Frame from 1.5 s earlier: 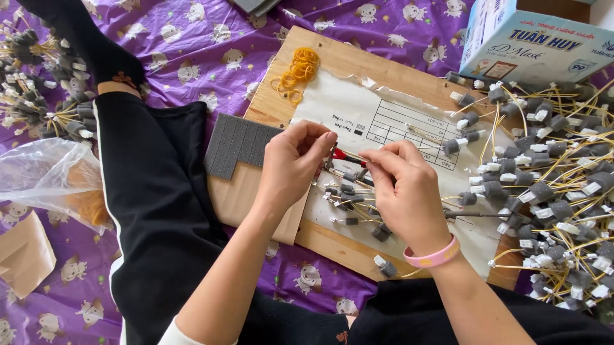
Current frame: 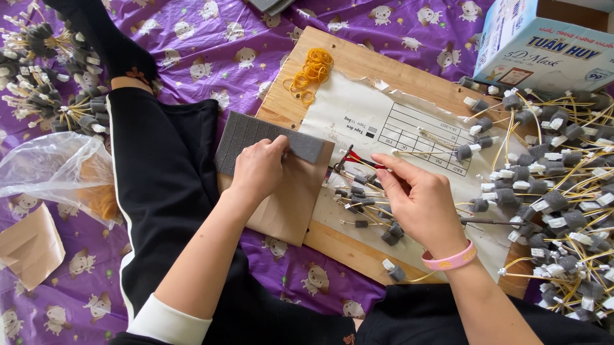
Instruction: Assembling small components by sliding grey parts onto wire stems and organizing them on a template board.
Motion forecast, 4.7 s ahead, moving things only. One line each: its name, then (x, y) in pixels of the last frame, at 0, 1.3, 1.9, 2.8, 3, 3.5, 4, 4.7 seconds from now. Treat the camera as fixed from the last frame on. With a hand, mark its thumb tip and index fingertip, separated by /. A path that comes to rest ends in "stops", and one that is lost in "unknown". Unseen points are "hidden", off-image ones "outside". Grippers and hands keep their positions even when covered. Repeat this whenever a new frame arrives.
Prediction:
yellow wire with white connectors and foam sleeve: (376, 166) (379, 169) (378, 168) (378, 168) (382, 171) (376, 179) (374, 184) (369, 191)
small grey foam strip: (284, 153) (363, 173) (363, 172) (361, 170) (364, 171) (356, 173) (356, 181) (353, 184)
left hand: (277, 158)/(283, 154) (361, 177)/(344, 166) (362, 174)/(342, 166) (358, 166)/(336, 168) (354, 184)/(354, 195) (327, 156)/(365, 168) (357, 194)/(353, 164) (328, 155)/(349, 152)
right hand: (384, 172)/(372, 156) (384, 168)/(371, 157) (385, 168)/(371, 158) (383, 172)/(372, 156) (385, 166)/(377, 165) (370, 184)/(365, 183) (375, 186)/(368, 184) (366, 190)/(363, 192)

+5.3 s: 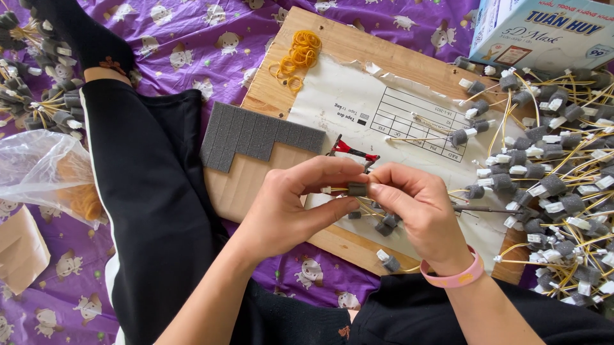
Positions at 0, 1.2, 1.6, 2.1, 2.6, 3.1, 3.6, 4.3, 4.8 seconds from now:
yellow wire with white connectors and foam sleeve: (370, 191) (366, 196) (367, 198) (437, 142) hidden hidden hidden hidden hidden
yellow wire with white connectors and foam sleeve: (403, 270) (403, 270) (403, 270) (416, 270) (413, 206) (365, 198) (354, 188) (359, 157) (356, 160)
left hand: (358, 207)/(361, 171) (356, 203)/(354, 185) (358, 196)/(361, 197) (396, 262)/(390, 257) (389, 242)/(394, 221) (342, 179)/(353, 171) (333, 164)/(334, 171) (325, 136)/(328, 144) (230, 180)/(217, 153)
right hand: (371, 186)/(367, 199) (367, 196)/(366, 202) (367, 196)/(365, 200) (450, 146)/(441, 143) (444, 219)/(426, 229) (372, 208)/(355, 212) (357, 203)/(347, 194) (376, 168)/(355, 150) (376, 172)/(354, 152)

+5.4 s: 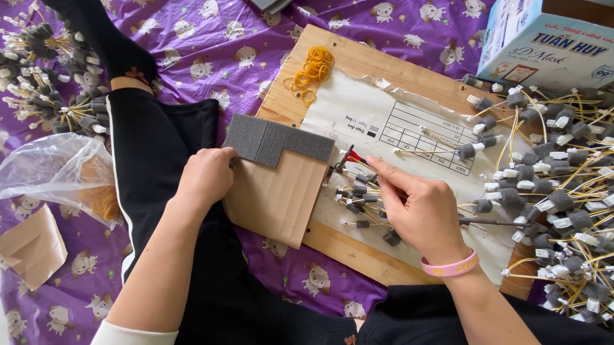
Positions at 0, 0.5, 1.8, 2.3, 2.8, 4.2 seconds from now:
yellow wire with white connectors and foam sleeve: (370, 167) (374, 166) (379, 169) (380, 170) stops
small grey foam strip: (233, 163) (286, 188) (363, 171) stops
left hand: (222, 170)/(235, 160) (279, 187)/(293, 182) (361, 172)/(342, 157) (361, 173)/(340, 158) (362, 172)/(341, 158) (354, 181)/(374, 184)
right hand: (386, 182)/(367, 160) (389, 183)/(369, 159) (386, 176)/(374, 156) (387, 174)/(373, 155) (388, 175)/(374, 155) (380, 171)/(375, 171)

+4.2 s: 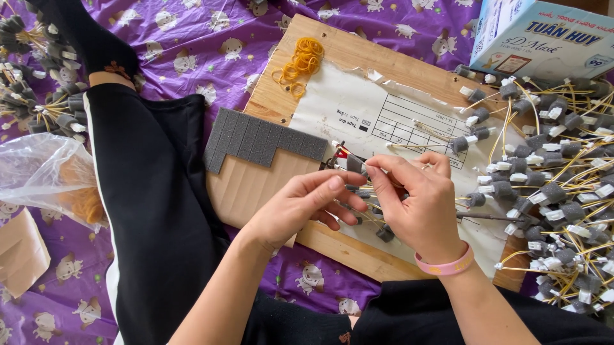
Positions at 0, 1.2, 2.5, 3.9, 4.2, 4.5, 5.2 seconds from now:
yellow wire with white connectors and foam sleeve: (370, 171) (366, 185) (358, 193) (366, 198) (368, 198) (368, 197) hidden
small grey foam strip: (354, 165) (347, 190) (338, 189) (345, 198) (348, 202) (348, 198) hidden
left hand: (342, 178)/(364, 180) (343, 191)/(352, 180) (308, 150)/(340, 155) (353, 212)/(354, 187) (358, 213)/(358, 193) (360, 221)/(351, 165) (365, 188)/(369, 184)
right hand: (370, 167)/(365, 166) (366, 182)/(365, 191) (357, 189)/(354, 194) (364, 196)/(364, 202) (365, 199)/(363, 202) (368, 197)/(365, 199) (602, 158)/(594, 155)

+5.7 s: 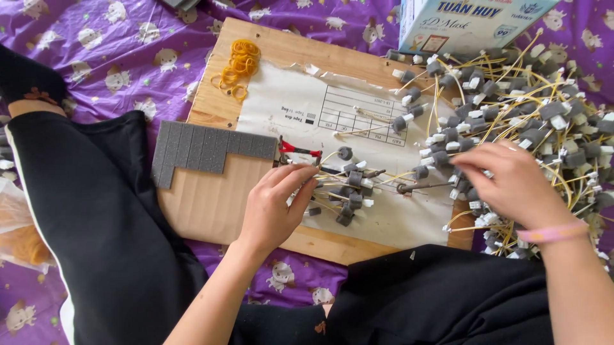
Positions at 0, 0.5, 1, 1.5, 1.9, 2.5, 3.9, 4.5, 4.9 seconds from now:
yellow wire with white connectors and foam sleeve: hidden (399, 175) (434, 136) (351, 238) (320, 178) (309, 156) (307, 150) stops
yellow wire with white connectors and foam sleeve: hidden hidden hidden (339, 269) (324, 286) stops
grey foam sheet on brown backing paper: (213, 183) (213, 183) (213, 183) (213, 183) (213, 183) (219, 181) (231, 188) stops
left hand: (312, 181)/(317, 171) (321, 190)/(327, 185) (323, 197)/(325, 192) (326, 254)/(311, 258) (292, 184)/(298, 182) (165, 183)/(166, 164) (196, 194)/(179, 164) (175, 193)/(180, 170) (186, 206)/(180, 168)
right hand: (463, 169)/(452, 163) (399, 179)/(403, 179) (446, 146)/(439, 141) (369, 248)/(357, 243) (339, 184)/(325, 169) (326, 167)/(304, 151) (316, 160)/(298, 147) (319, 161)/(298, 145) (317, 160)/(294, 144)

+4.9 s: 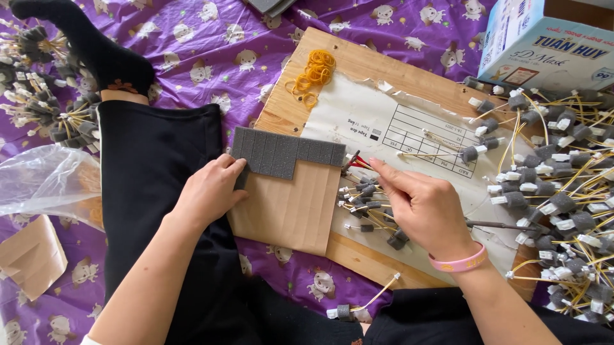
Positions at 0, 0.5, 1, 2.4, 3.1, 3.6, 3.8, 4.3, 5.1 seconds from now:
yellow wire with white connectors and foam sleeve: (375, 168) (378, 168) (376, 168) (385, 174) (385, 173) (383, 172) (384, 174) (383, 192) (382, 197)
small grey foam strip: (241, 178) (238, 178) hidden (366, 184) (369, 175) (368, 177) (367, 177) (367, 172) (364, 192)
left hand: (242, 198)/(243, 162) (235, 195)/(241, 163) (236, 183)/(242, 163) (364, 190)/(347, 160) (369, 180)/(345, 164) (376, 167)/(350, 160) (366, 167)/(344, 158) (339, 166)/(372, 172) (368, 202)/(362, 175)
right hand: (385, 179)/(366, 159) (385, 178)/(365, 160) (384, 178)/(365, 160) (389, 179)/(382, 152) (390, 182)/(383, 151) (390, 180)/(378, 158) (388, 181)/(381, 169) (386, 194)/(379, 191) (383, 197)/(379, 196)

